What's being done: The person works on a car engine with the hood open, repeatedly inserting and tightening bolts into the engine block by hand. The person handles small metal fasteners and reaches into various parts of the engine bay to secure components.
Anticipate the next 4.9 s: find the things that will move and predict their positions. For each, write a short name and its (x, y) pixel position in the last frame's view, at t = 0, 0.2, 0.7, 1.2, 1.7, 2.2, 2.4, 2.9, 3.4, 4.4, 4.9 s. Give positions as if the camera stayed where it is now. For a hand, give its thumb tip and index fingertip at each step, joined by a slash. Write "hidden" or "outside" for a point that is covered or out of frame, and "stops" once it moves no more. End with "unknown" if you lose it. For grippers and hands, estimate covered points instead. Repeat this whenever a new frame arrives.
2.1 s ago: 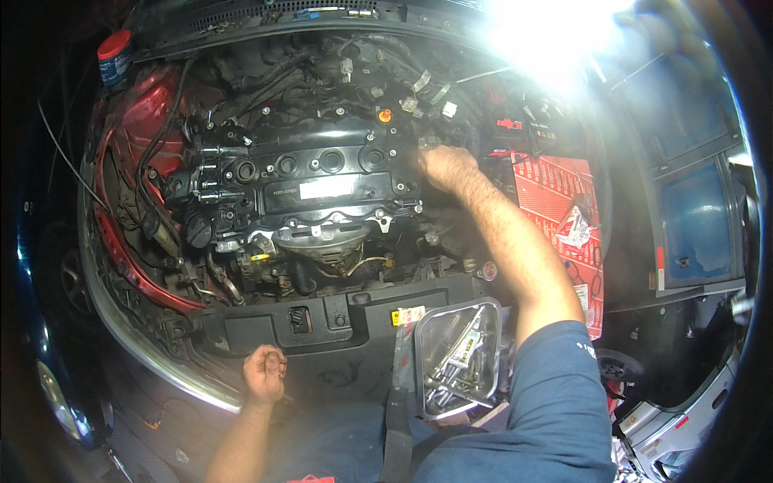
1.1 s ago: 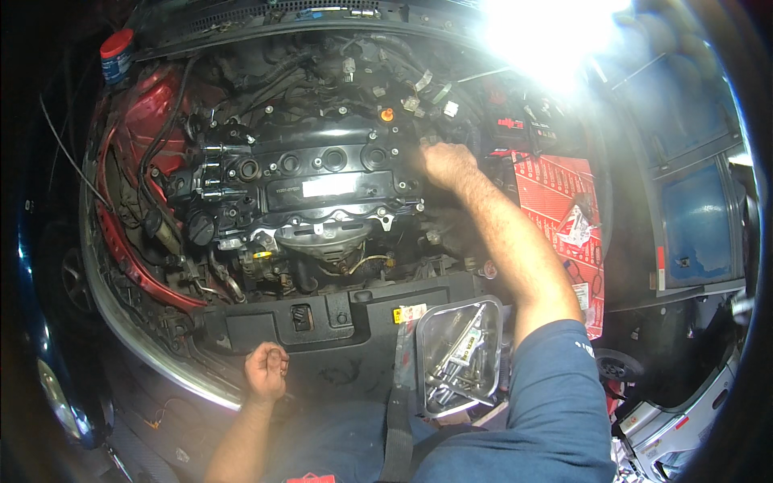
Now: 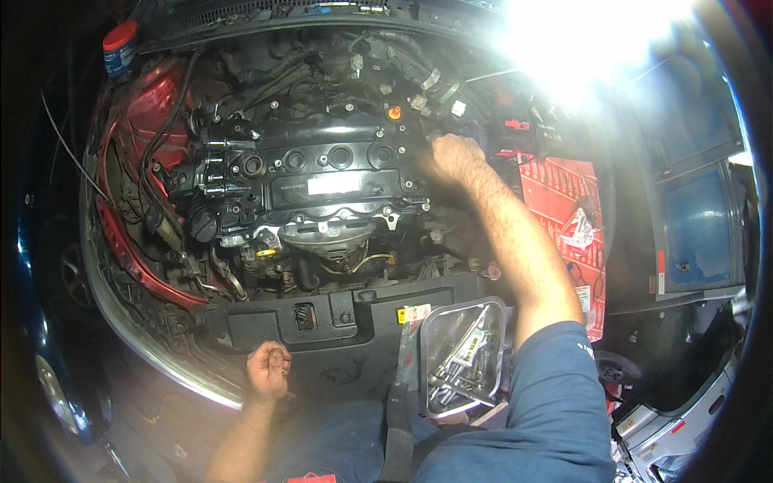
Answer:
handful of metal bolts: (285, 368) (285, 367) (275, 357) (327, 414) (264, 395) (237, 362) (232, 326) (238, 309) (238, 306) (238, 303) (233, 297)
left hand: (275, 351)/(285, 359) (275, 351)/(285, 359) (272, 342)/(284, 345) (338, 393)/(348, 371) (266, 368)/(283, 379) (240, 338)/(247, 353) (234, 307)/(244, 312) (242, 283)/(251, 303) (241, 280)/(250, 298) (241, 279)/(249, 297) (236, 277)/(244, 287)
right hand: (440, 156)/(439, 150) (438, 155)/(438, 149) (431, 187)/(443, 182) (339, 409)/(339, 390) (304, 340)/(310, 328) (327, 217)/(329, 207) (322, 219)/(328, 213) (328, 215)/(330, 210) (334, 215)/(336, 209) (328, 222)/(340, 223) (329, 222)/(336, 223)

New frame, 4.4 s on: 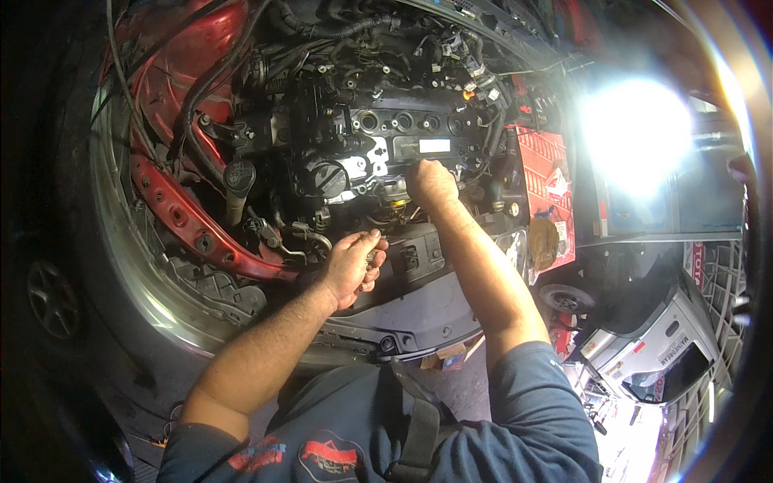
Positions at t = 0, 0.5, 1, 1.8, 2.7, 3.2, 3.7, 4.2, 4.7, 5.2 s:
handful of metal bolts: (371, 256) (360, 251) (359, 251) (367, 254) (365, 251) (364, 250) (350, 242) (336, 235) stops
left hand: (375, 231)/(382, 247) (364, 230)/(374, 239) (360, 233)/(373, 237) (369, 229)/(381, 238) (365, 221)/(377, 246) (363, 217)/(376, 243) (383, 229)/(377, 254) (335, 219)/(345, 216) (335, 215)/(345, 210) (336, 212)/(346, 208)
right hand: (412, 176)/(417, 177) (416, 176)/(415, 177) (413, 177)/(413, 177) (410, 180)/(405, 175) (403, 178)/(408, 182) (403, 177)/(405, 184) (379, 246)/(380, 231) (366, 197)/(369, 198) (368, 197)/(368, 202) (366, 192)/(371, 192)

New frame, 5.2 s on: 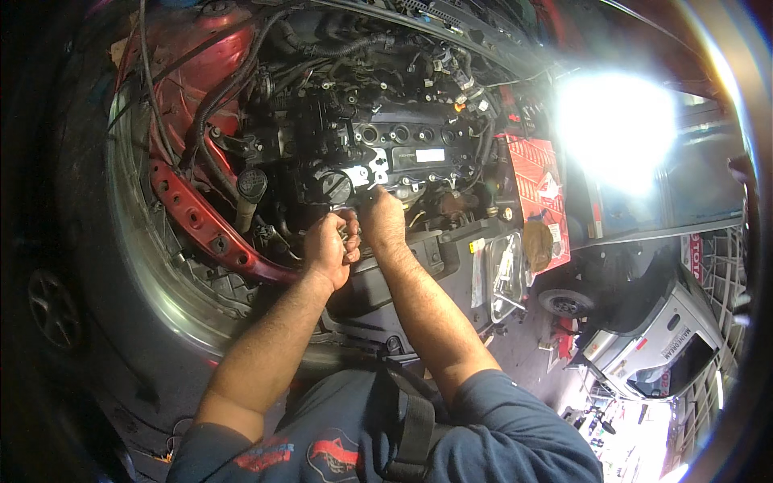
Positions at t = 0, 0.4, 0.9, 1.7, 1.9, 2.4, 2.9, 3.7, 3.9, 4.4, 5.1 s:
handful of metal bolts: (343, 234) (345, 234) (348, 237) (351, 236) (352, 235) (354, 234) (358, 274) (383, 315) (389, 324) (401, 343) (431, 308)
left hand: (342, 218)/(350, 214) (343, 218)/(350, 215) (346, 221)/(355, 215) (359, 214)/(368, 209) (357, 211)/(369, 211) (348, 213)/(364, 218) (356, 252)/(371, 255) (363, 263)/(372, 261) (401, 307)/(411, 300) (402, 330)/(404, 319) (280, 204)/(272, 200)
right hand: (368, 201)/(372, 200) (371, 201)/(375, 201) (368, 216)/(376, 202) (378, 206)/(386, 202) (379, 208)/(388, 204) (374, 213)/(381, 209) (370, 213)/(375, 211) (352, 264)/(346, 271) (372, 294)/(356, 301) (400, 313)/(396, 328) (425, 288)/(424, 302)

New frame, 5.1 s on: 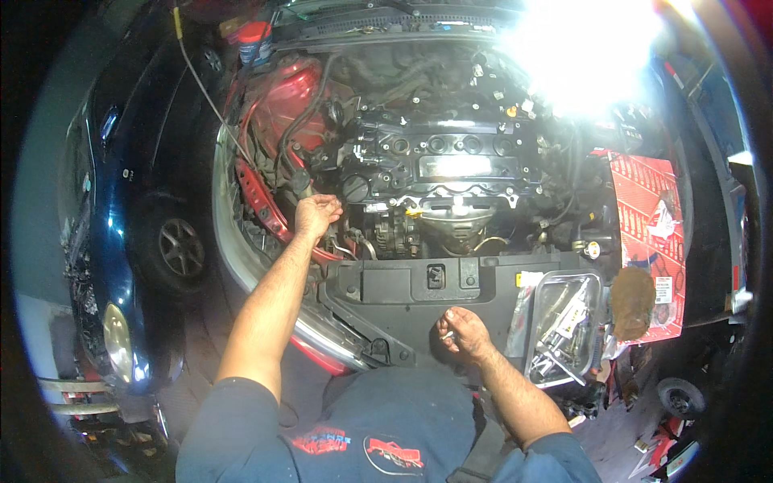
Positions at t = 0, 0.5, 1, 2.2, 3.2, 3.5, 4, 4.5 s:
right hand: (447, 311)/(444, 326) (438, 310)/(434, 324) (442, 310)/(438, 323) (450, 309)/(448, 322) (450, 313)/(448, 325) (449, 309)/(448, 320) (450, 308)/(448, 321) (459, 301)/(454, 315)

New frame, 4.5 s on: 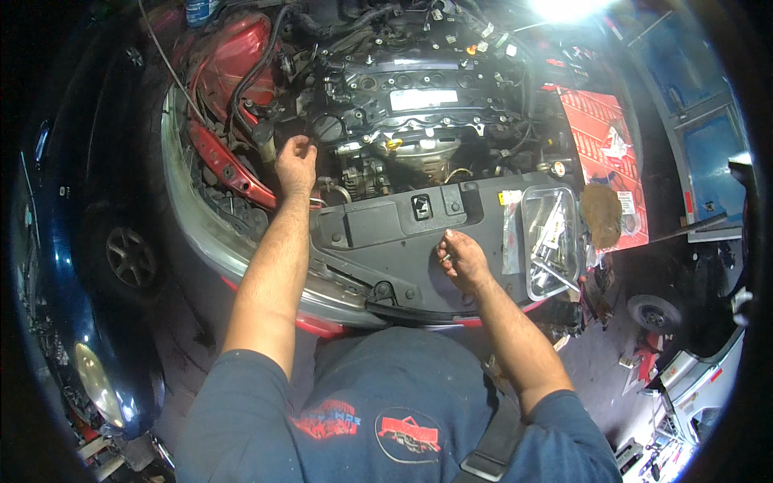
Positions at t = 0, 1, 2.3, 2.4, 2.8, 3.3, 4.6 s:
handful of metal bolts: (446, 255) (433, 281) (426, 268) stops
small metal bolt: (310, 142) (313, 144) (304, 103) (310, 101) (312, 109) stops
left hand: (313, 146)/(307, 138) (316, 144)/(313, 137) (302, 108)/(302, 97) (306, 105)/(309, 97) (308, 113)/(312, 105) (310, 110)/(311, 103) (314, 111)/(312, 106)
right hand: (449, 228)/(446, 244) (442, 254)/(428, 268) (435, 242)/(425, 259) stops

